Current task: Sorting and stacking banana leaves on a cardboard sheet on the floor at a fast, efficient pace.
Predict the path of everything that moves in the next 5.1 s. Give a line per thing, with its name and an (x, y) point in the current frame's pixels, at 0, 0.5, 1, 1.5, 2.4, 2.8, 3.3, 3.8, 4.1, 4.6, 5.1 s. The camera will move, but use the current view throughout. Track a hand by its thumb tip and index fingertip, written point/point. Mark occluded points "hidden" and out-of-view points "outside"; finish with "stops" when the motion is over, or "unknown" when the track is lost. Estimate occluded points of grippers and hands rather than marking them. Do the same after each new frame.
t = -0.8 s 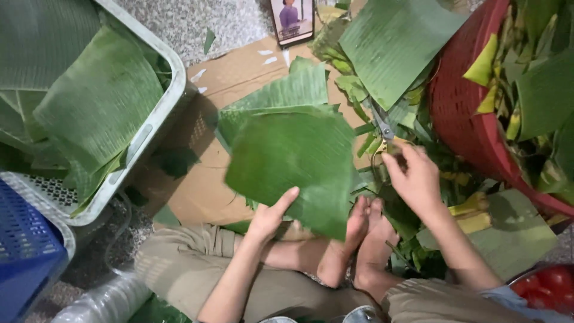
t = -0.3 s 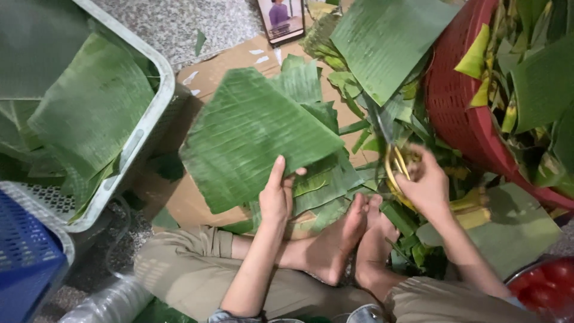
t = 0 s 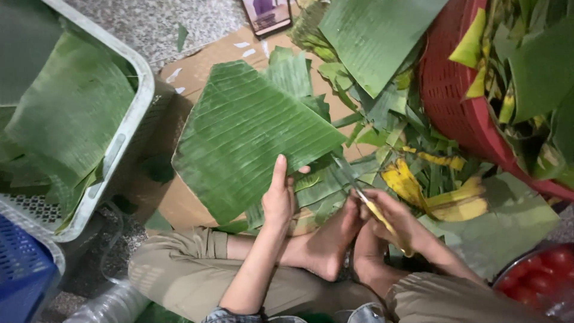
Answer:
gold-handled scissors: (366, 199) (372, 201) (385, 198) (399, 178) (387, 164) stops
angular green banana leaf piece: (247, 139) (290, 152) (314, 157) (291, 154) (226, 156) (226, 156) (226, 156) (226, 156) (226, 156) hidden hidden
dark square banana leaf piece: (72, 106) (72, 106) (72, 106) (72, 106) (72, 106) (93, 114) (28, 108) (252, 253) (287, 204) (274, 151) (275, 149)
left hand: (279, 155)/(302, 164) (313, 173)/(326, 185) (339, 191)/(350, 200) (261, 186)/(257, 187) (64, 164)/(35, 175) (19, 119)/(28, 119) outside (153, 254)/(143, 242) (229, 168)/(231, 159) (269, 158)/(265, 139) (299, 166)/(288, 136)
right hand: (367, 222)/(362, 184) (366, 208)/(359, 208) (378, 192)/(366, 206) (392, 171)/(385, 176) (402, 167)/(415, 154) (401, 173)/(410, 160) (398, 180)/(404, 165) (377, 213)/(366, 152) (338, 194)/(337, 187) (331, 145)/(330, 143) (357, 109)/(358, 113)

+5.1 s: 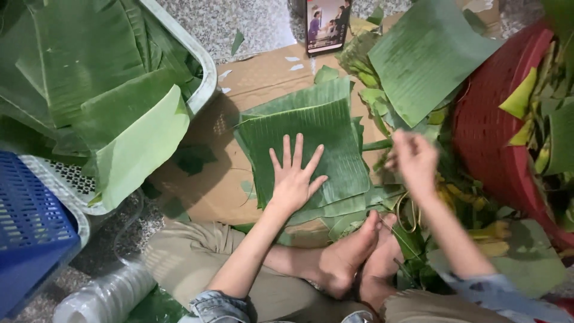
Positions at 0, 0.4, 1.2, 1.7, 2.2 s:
glossy rectangular banana leaf piece: (142, 148) (142, 148) (70, 107) (85, 99) (305, 178)
left hand: (327, 177)/(323, 148) (308, 171)/(298, 142) (51, 160)/(44, 140) (19, 120)/(14, 104) (261, 187)/(253, 153)
right hand: (395, 134)/(394, 139) (426, 121)/(427, 119) (419, 163)/(415, 155) (417, 166)/(416, 156) (359, 210)/(349, 195)

